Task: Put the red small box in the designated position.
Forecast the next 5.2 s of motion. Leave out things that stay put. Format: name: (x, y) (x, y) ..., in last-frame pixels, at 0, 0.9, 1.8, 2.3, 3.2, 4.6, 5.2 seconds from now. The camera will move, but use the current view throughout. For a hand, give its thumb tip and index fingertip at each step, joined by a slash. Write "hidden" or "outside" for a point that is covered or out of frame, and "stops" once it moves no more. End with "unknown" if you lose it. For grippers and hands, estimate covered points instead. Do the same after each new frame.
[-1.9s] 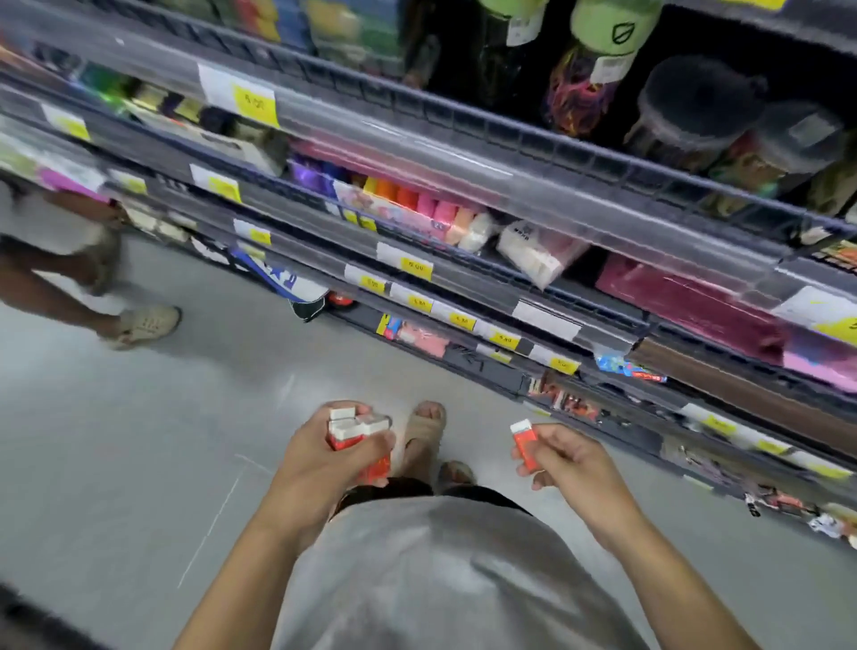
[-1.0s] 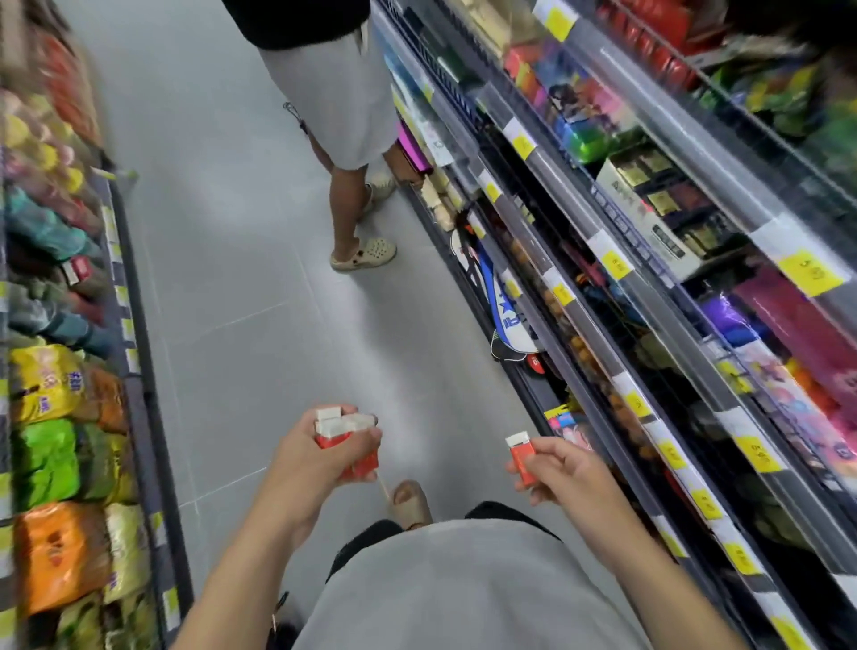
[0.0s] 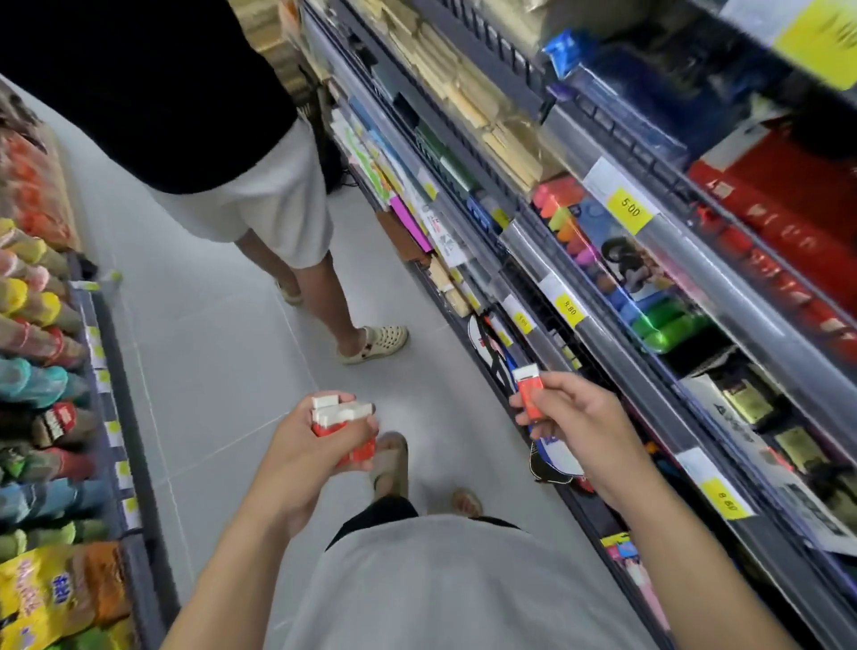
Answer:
small red and white eraser box: (530, 393) outside outside outside hidden hidden hidden
bunch of small red and white eraser boxes: (343, 428) outside outside outside outside outside outside
left hand: (374, 426)/(354, 403) outside outside outside outside outside outside
right hand: (530, 391)/(520, 385) outside outside outside outside outside outside

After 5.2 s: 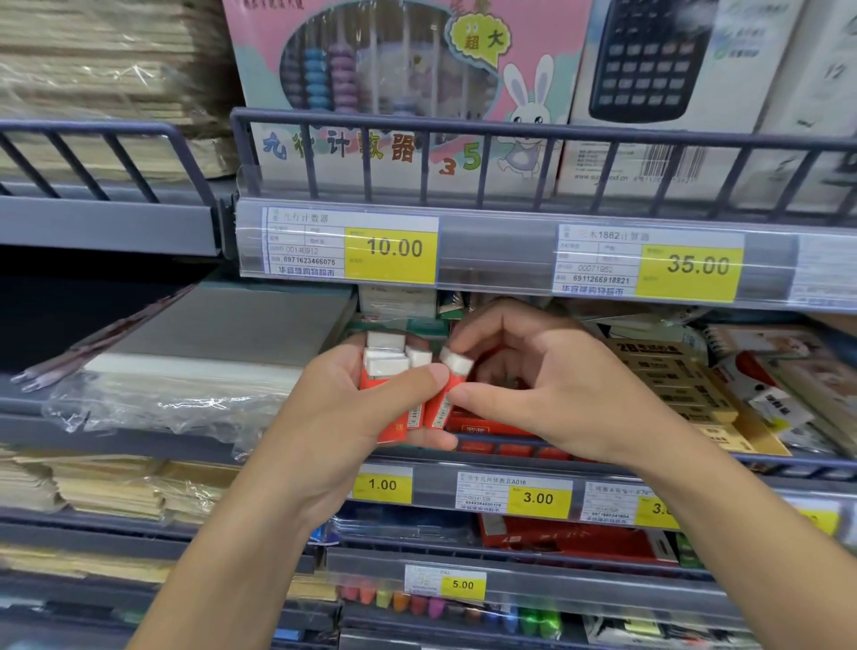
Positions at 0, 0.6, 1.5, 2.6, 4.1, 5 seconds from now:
bunch of small red and white eraser boxes: (394, 382) (385, 372) (377, 377) (382, 355) (405, 357) (381, 371)
small red and white eraser box: (447, 389) (492, 372) hidden hidden hidden hidden
small red and white eraser box: (418, 386) (413, 368) (429, 374) (541, 372) hidden hidden
small red and white eraser box: hidden hidden hidden hidden (464, 368) (477, 381)
left hand: (442, 376)/(442, 365) (428, 368)/(421, 358) (435, 371)/(430, 359) (417, 368)/(389, 370) (466, 359)/(472, 372) (396, 357)/(392, 364)
right hand: (452, 395)/(452, 354) (496, 373)/(493, 359) (465, 368)/(456, 345) (530, 378)/(529, 354) (473, 376)/(466, 337) (481, 389)/(478, 369)

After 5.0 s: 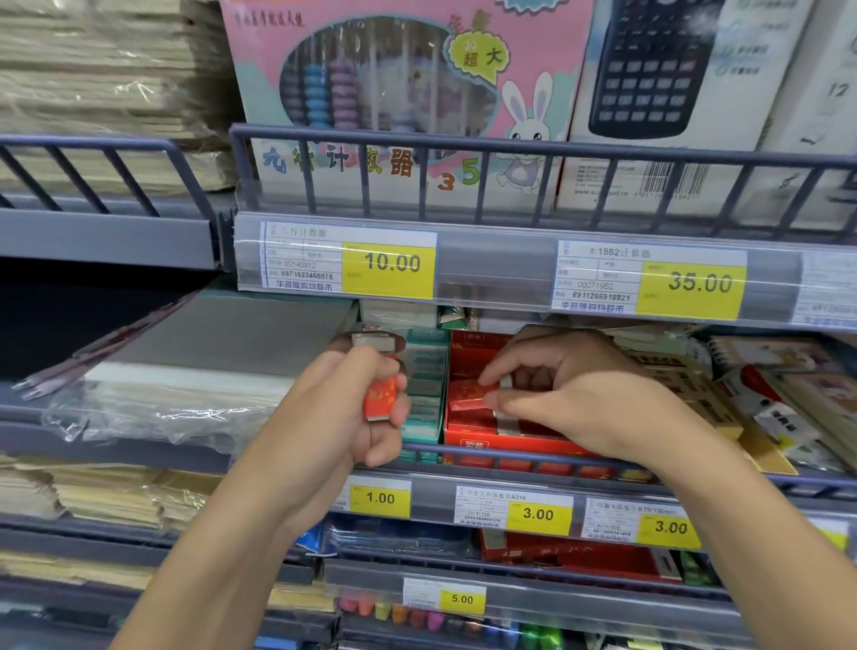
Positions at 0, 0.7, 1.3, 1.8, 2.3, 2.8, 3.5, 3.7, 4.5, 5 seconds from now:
bunch of small red and white eraser boxes: (379, 383) (395, 372) (415, 384) (408, 372) (415, 375) (428, 379) (493, 392) (488, 415) (477, 429) hidden
small red and white eraser box: hidden (427, 383) (467, 380) (517, 352) (543, 407) (544, 422) hidden hidden hidden hidden
left hand: (395, 370)/(391, 377) (441, 367)/(451, 404) (451, 373)/(453, 399) (442, 362)/(441, 398) (430, 371)/(446, 386) (451, 373)/(451, 374) (457, 397)/(424, 408) (473, 429)/(455, 394) (438, 420)/(442, 390) outside
right hand: (481, 402)/(478, 382) (474, 412)/(468, 403) (476, 363)/(476, 337) (510, 373)/(506, 338) (540, 420)/(532, 404) (531, 418)/(532, 423) (512, 391)/(504, 378) (501, 407)/(492, 403) (527, 399)/(501, 383) outside

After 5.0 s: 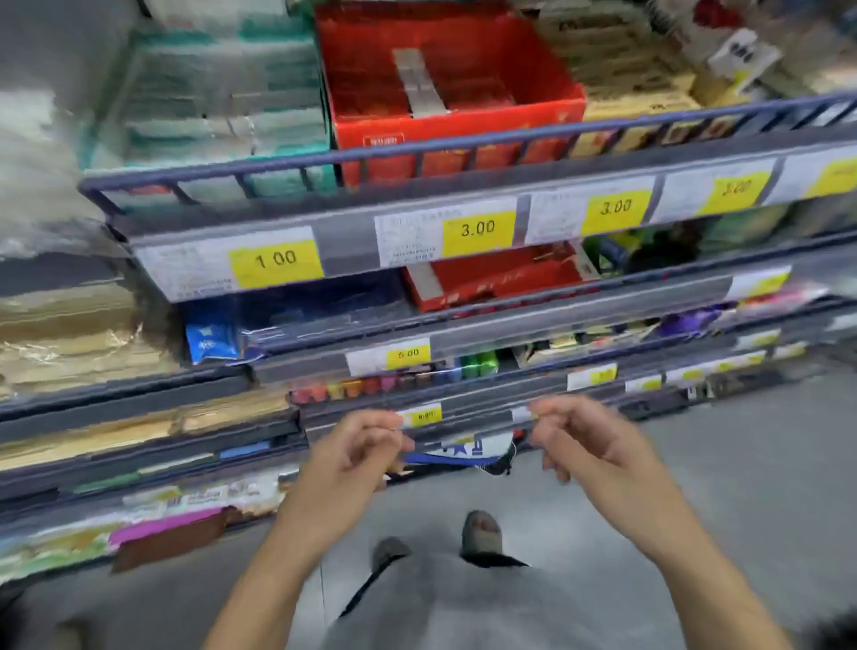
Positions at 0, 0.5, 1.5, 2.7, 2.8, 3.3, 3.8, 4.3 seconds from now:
left hand: (398, 436)/(406, 426) (459, 576)/(464, 576) (732, 489)/(731, 488) outside outside outside outside outside
right hand: (538, 430)/(529, 416) outside outside outside outside outside outside outside

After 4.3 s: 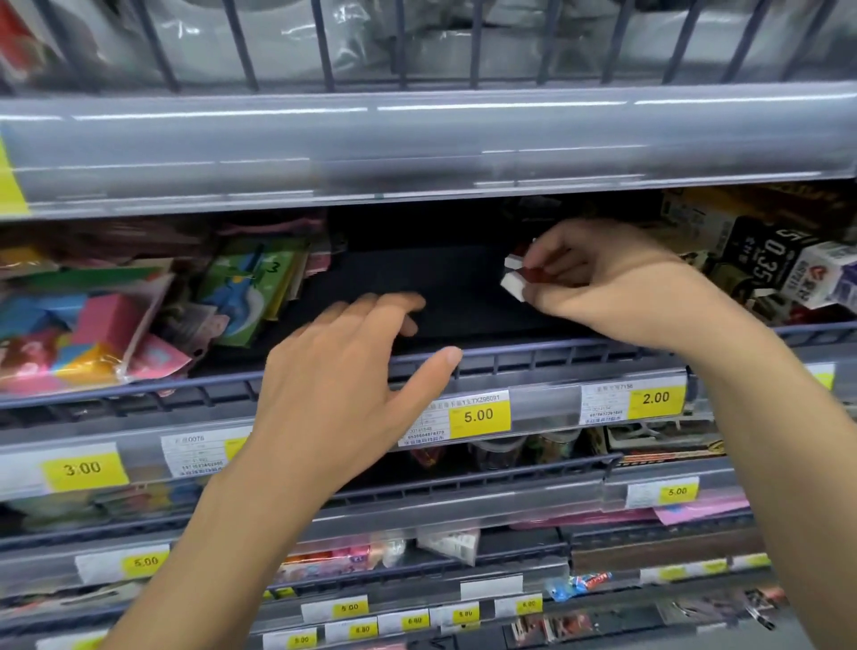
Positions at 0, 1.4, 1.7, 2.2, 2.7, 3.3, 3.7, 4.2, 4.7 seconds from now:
bunch of small red and white eraser boxes: (529, 283) (435, 286) (441, 275) (435, 278) (435, 284) (424, 269) (416, 276) (405, 276) (400, 271)
small red and white eraser box: hidden (527, 254) (469, 282) hidden hidden hidden hidden hidden hidden
small red and white eraser box: hidden hidden hidden hidden (549, 266) (465, 272) (425, 285) (419, 290) (410, 286)
small red and white eraser box: (560, 274) (560, 274) (560, 274) (560, 274) (560, 274) (560, 274) (560, 274) (560, 274) (518, 273)
left hand: (454, 340)/(421, 303) (473, 292)/(454, 296) (518, 290)/(470, 281) (465, 274)/(445, 309) (460, 284)/(441, 291) (507, 276)/(445, 256) (447, 288)/(431, 267) (446, 294)/(427, 259) (442, 283)/(423, 267)
right hand: (519, 289)/(524, 273) (534, 277)/(526, 241) (480, 323)/(472, 276) (476, 306)/(478, 283) (554, 279)/(529, 238) (477, 305)/(469, 264) (436, 328)/(436, 287) (545, 294)/(537, 248) (526, 287)/(515, 260)

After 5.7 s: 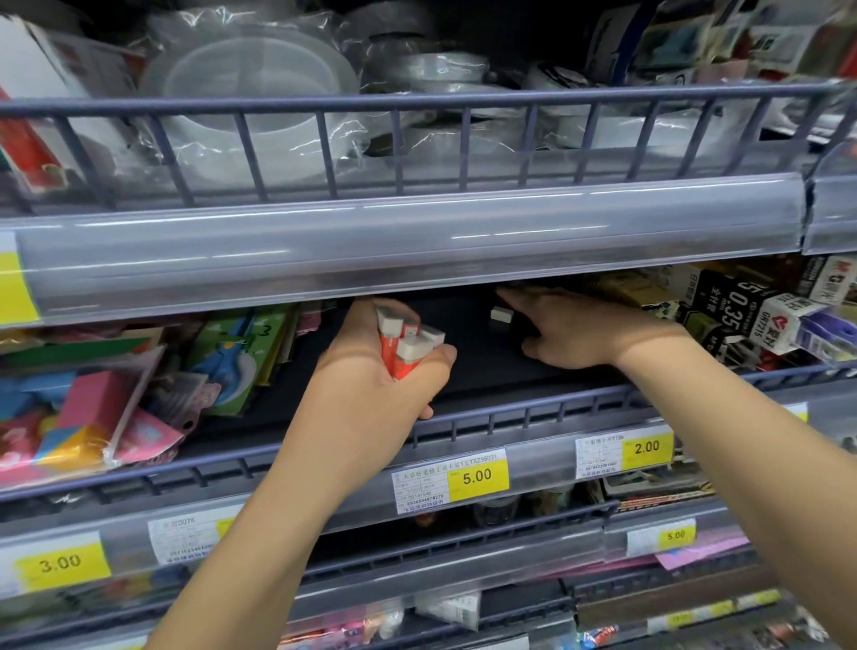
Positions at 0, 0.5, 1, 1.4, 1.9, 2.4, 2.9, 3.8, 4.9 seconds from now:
bunch of small red and white eraser boxes: (406, 344) (406, 350) (360, 477) outside outside outside hidden hidden hidden
small red and white eraser box: (412, 355) (412, 361) (361, 497) hidden hidden hidden hidden hidden hidden
small red and white eraser box: (430, 338) (429, 342) (385, 487) hidden hidden hidden hidden hidden hidden
small red and white eraser box: (505, 312) (517, 335) (491, 464) outside outside outside hidden hidden hidden
left hand: (444, 346)/(420, 330) (443, 350)/(419, 333) (411, 499)/(395, 448) outside outside outside unknown
right hand: (525, 342)/(498, 283) (510, 346)/(504, 333) (522, 423)/(489, 411) outside outside outside outside unknown

